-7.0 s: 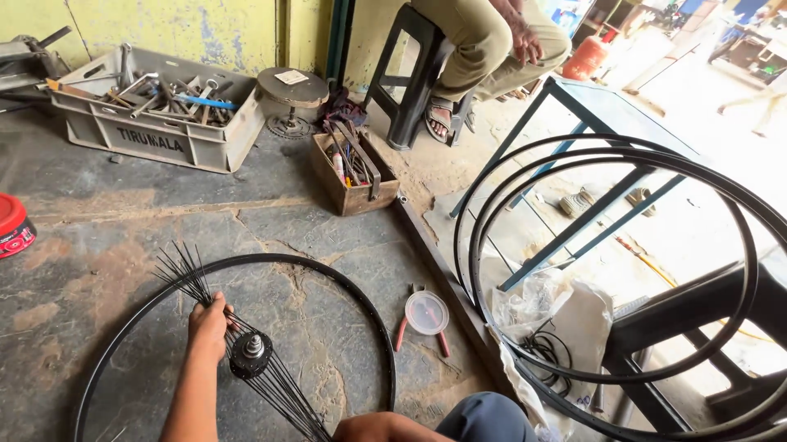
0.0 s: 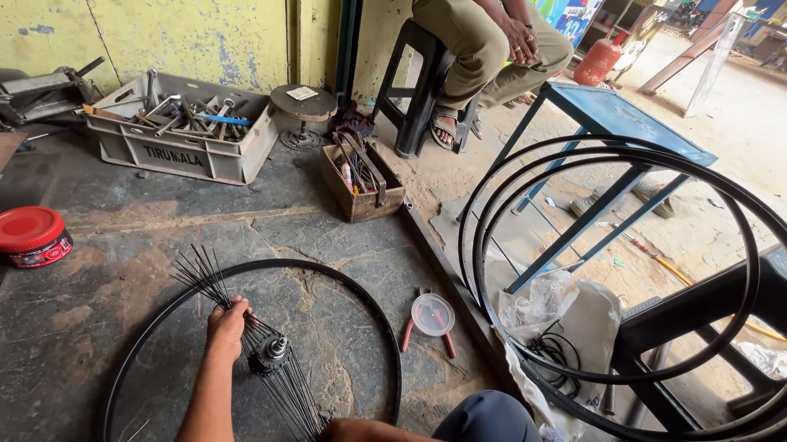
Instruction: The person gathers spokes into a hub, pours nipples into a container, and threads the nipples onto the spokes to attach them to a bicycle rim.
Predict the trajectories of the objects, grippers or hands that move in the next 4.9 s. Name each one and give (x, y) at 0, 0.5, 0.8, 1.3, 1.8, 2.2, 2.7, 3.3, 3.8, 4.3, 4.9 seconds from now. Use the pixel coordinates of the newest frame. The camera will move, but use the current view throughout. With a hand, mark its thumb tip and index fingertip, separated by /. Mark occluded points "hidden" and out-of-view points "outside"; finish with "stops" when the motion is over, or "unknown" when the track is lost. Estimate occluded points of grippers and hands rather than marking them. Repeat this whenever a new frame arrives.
black wheel hub with spokes: (271, 354) (266, 354) (267, 355) (257, 362) stops
left hand: (245, 300)/(242, 298) (238, 304)/(236, 299) (235, 304)/(233, 301) (230, 303)/(233, 310) (229, 315)/(230, 310) (228, 317)/(230, 313) (230, 315)/(230, 316) (231, 314)/(231, 317) (231, 313)/(232, 319) (232, 315)/(232, 317) (230, 315)/(233, 313)

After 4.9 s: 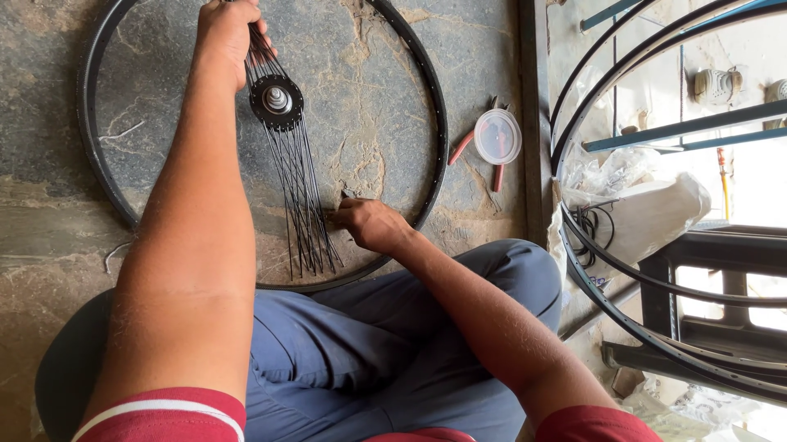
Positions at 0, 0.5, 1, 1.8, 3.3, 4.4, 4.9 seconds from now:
black wheel hub with spokes: (275, 101) (278, 98) (273, 94) (274, 98) (281, 94) (279, 89) (292, 88)
right hand: (342, 219)/(330, 219) (445, 200)/(451, 202) (355, 219)/(342, 206) (349, 206)/(342, 201) (363, 227)/(351, 231) (269, 164)/(304, 140) (326, 230)/(331, 244)

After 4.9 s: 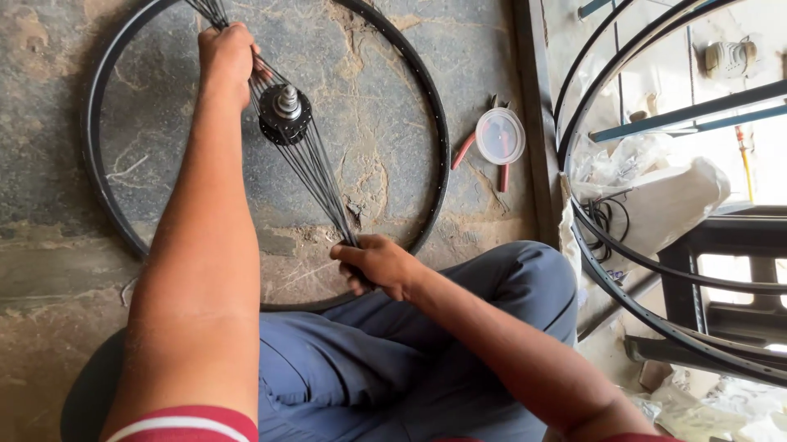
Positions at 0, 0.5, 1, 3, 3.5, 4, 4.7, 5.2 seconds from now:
black wheel hub with spokes: (285, 113) (287, 113) (288, 119) hidden hidden (277, 158) (276, 121) (284, 116)
left hand: (245, 29)/(250, 33) (247, 41)/(253, 41) (262, 39)/(261, 39) unknown
right hand: (331, 247)/(337, 260) (374, 218)/(380, 219) (323, 225)/(336, 242) (414, 311)/(417, 271) (668, 357)/(661, 358) (616, 342)/(603, 329) (508, 357)/(512, 351) (511, 348)/(515, 342)

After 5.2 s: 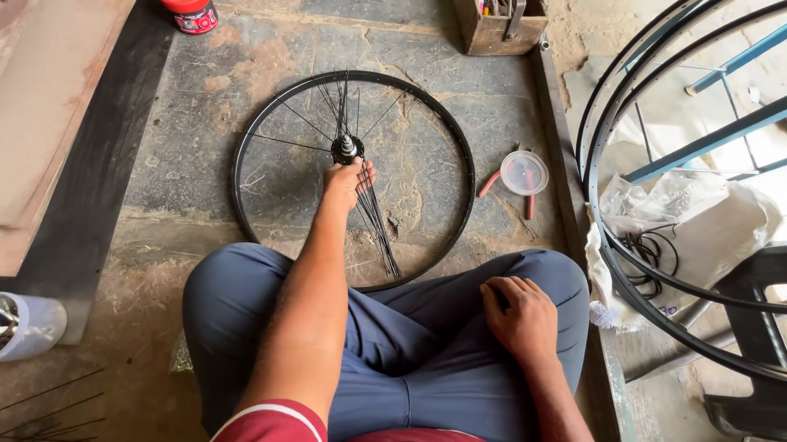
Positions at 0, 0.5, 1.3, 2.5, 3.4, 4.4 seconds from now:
black wheel hub with spokes: (347, 150) (351, 144) (346, 134) (312, 158) (314, 168) (329, 174)
small clear packet of spoke nipples: (181, 356) (181, 356) (181, 356) (181, 356) (203, 326) (460, 250)
left hand: (360, 157)/(363, 161) (367, 153)/(367, 157) (354, 130)/(352, 137) (315, 161)/(322, 175) (215, 303)/(188, 290) (444, 248)/(449, 240)
right hand: (484, 287)/(489, 284) (485, 281)/(490, 279) (480, 252)/(487, 244) (355, 238)/(370, 227) (353, 251)/(379, 229) (445, 267)/(442, 239)

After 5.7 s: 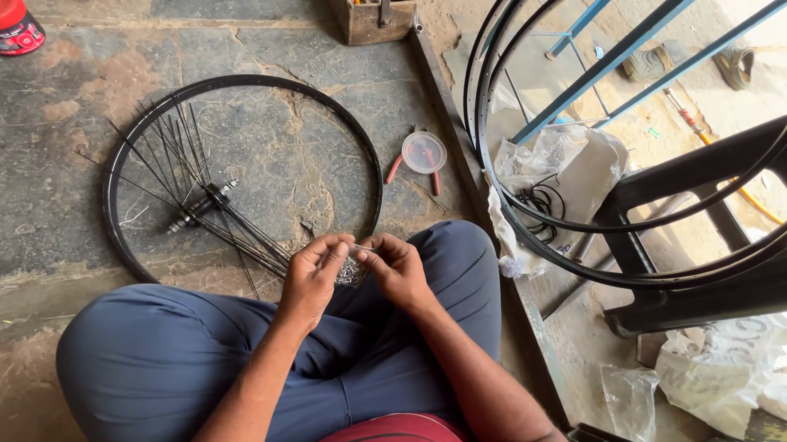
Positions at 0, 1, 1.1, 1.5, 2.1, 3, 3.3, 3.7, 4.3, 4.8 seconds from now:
small clear packet of spoke nipples: (349, 265) (361, 280) (362, 282) (368, 287) (353, 291) (357, 281) (377, 275) (380, 279) (346, 264) (351, 257)
left hand: (348, 248)/(355, 242) (354, 268)/(353, 262) (350, 266)/(352, 263) (347, 265)/(356, 259) (338, 273)/(341, 269) (350, 267)/(358, 256) (358, 276)/(368, 267) (367, 275)/(371, 267) (335, 259)/(338, 250) (341, 251)/(346, 242)
right hand: (361, 254)/(360, 253) (361, 266)/(368, 263) (360, 262)/(367, 259) (367, 251)/(367, 255) (350, 280)/(356, 276) (359, 257)/(372, 259) (389, 218)/(392, 230) (413, 197)/(408, 199) (488, 207)/(481, 196) (498, 230)/(514, 217)

